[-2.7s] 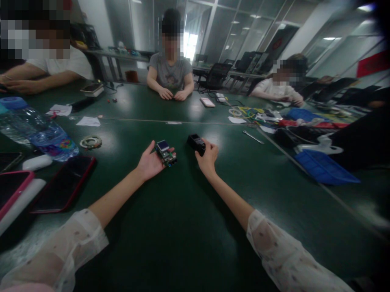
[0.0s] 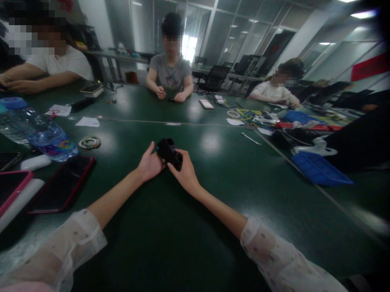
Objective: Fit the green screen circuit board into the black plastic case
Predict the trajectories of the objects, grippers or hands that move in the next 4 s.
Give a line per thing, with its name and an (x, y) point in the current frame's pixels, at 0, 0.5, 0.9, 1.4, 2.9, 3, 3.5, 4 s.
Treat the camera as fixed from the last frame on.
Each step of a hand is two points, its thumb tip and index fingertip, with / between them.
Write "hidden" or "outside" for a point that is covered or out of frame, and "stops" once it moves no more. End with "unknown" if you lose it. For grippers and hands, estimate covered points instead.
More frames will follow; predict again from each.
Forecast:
black plastic case: (170, 154) (177, 148) (176, 147) (170, 152) (184, 142) (188, 138) (187, 146) (187, 146)
green circuit board with screen: (163, 157) (176, 146) (175, 147) (170, 152) (164, 153) stops
left hand: (155, 142)/(172, 146) (159, 142)/(172, 142) (162, 144)/(170, 143) (168, 154)/(168, 145) (154, 142)/(168, 145) stops
right hand: (171, 164)/(175, 151) (185, 149)/(183, 150) (185, 150)/(182, 150) (182, 150)/(178, 154) (184, 152)/(191, 138) (189, 149)/(195, 134) (189, 154)/(190, 142) (190, 155)/(191, 143)

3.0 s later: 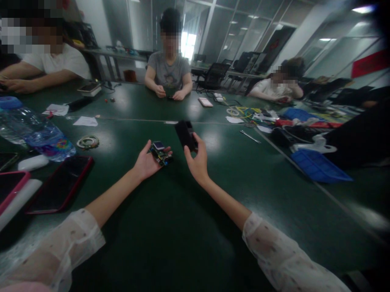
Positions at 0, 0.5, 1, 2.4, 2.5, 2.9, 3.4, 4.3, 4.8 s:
black plastic case: (186, 136) (186, 144) (186, 145) (171, 146) (168, 148) (166, 153) (174, 149) (164, 157) (169, 151)
green circuit board with screen: (160, 152) (161, 153) (161, 153) (162, 153) (160, 155) (159, 158) (173, 147) (164, 152) (159, 154)
right hand: (187, 148)/(193, 133) (188, 153)/(188, 141) (189, 154)/(190, 141) (174, 155)/(177, 140) (171, 158)/(174, 143) (168, 163)/(170, 147) (182, 150)/(177, 152) (164, 168)/(166, 151) (170, 162)/(174, 146)

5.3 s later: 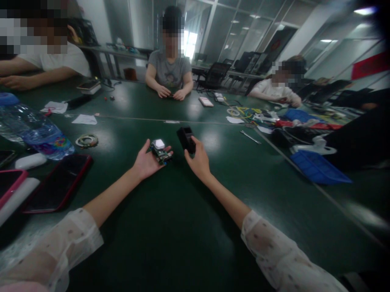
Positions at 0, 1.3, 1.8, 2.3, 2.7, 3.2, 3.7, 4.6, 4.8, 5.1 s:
black plastic case: (186, 140) (167, 149) (165, 151) (164, 154) (171, 150) (169, 150) (170, 151) (180, 145) stops
green circuit board with screen: (161, 151) (159, 154) (159, 157) (164, 152) (169, 148) (168, 148) (166, 150) (162, 153) stops
left hand: (150, 140)/(164, 143) (152, 141)/(167, 143) (152, 142)/(165, 145) (151, 141)/(168, 144) (158, 143)/(170, 140) (153, 143)/(166, 146) stops
right hand: (187, 151)/(191, 137) (169, 161)/(173, 145) (168, 162)/(173, 144) (166, 165)/(170, 145) (177, 153)/(171, 153) (178, 150)/(171, 152) (169, 158)/(173, 145) (188, 147)/(182, 149) (187, 147)/(181, 148) (185, 146)/(179, 149)

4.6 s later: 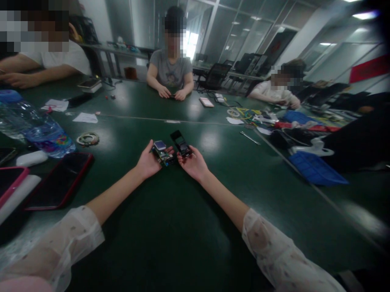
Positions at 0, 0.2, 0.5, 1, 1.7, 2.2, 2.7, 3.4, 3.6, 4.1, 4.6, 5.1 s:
black plastic case: (181, 144) (180, 144) (179, 145) (178, 146) (170, 150) (168, 153) (165, 156) (162, 155) (163, 156) (167, 155) stops
left hand: (154, 141)/(167, 144) (154, 141)/(167, 143) (154, 141)/(167, 143) (154, 141)/(167, 143) (155, 141)/(168, 142) (154, 142)/(168, 142) (152, 140)/(170, 143) (152, 141)/(167, 142) (154, 141)/(167, 143) (158, 141)/(173, 143) (160, 144)/(165, 144) (155, 143)/(158, 147)
right hand: (189, 147)/(183, 148) (188, 147)/(182, 148) (186, 146)/(180, 149) (184, 147)/(182, 148) (172, 158)/(174, 144) (169, 163)/(172, 144) (166, 167)/(167, 147) (165, 169)/(164, 149) (167, 168)/(165, 149) (170, 165)/(171, 147) stops

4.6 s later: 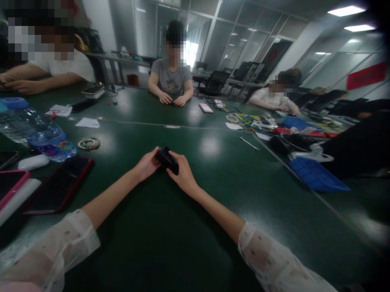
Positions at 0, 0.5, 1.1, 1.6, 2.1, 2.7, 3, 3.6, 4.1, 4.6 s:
black plastic case: (167, 160) (165, 160) (166, 160) (166, 161) (167, 159) (179, 144) (203, 142) (200, 148) stops
left hand: (159, 148)/(164, 148) (154, 148)/(158, 152) (157, 166)/(159, 153) (158, 168)/(163, 152) (159, 168)/(161, 152) stops
right hand: (170, 170)/(169, 152) (171, 170)/(167, 152) (172, 171)/(169, 156) (174, 170)/(169, 156) (174, 168)/(171, 154) (183, 154)/(186, 138) (204, 149)/(207, 137) (203, 154)/(205, 143) stops

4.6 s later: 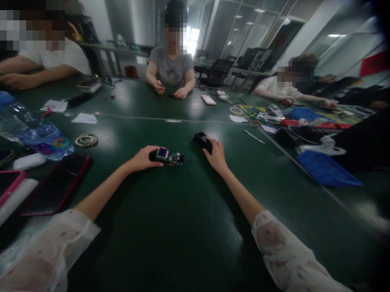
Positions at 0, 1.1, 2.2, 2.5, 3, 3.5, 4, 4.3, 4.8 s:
black plastic case: (204, 143) (204, 142) (195, 134) (174, 149) (168, 157) stops
right hand: (205, 149)/(207, 138) (205, 149)/(209, 136) (198, 144)/(204, 130) (182, 158)/(180, 142) (177, 167)/(173, 152) stops

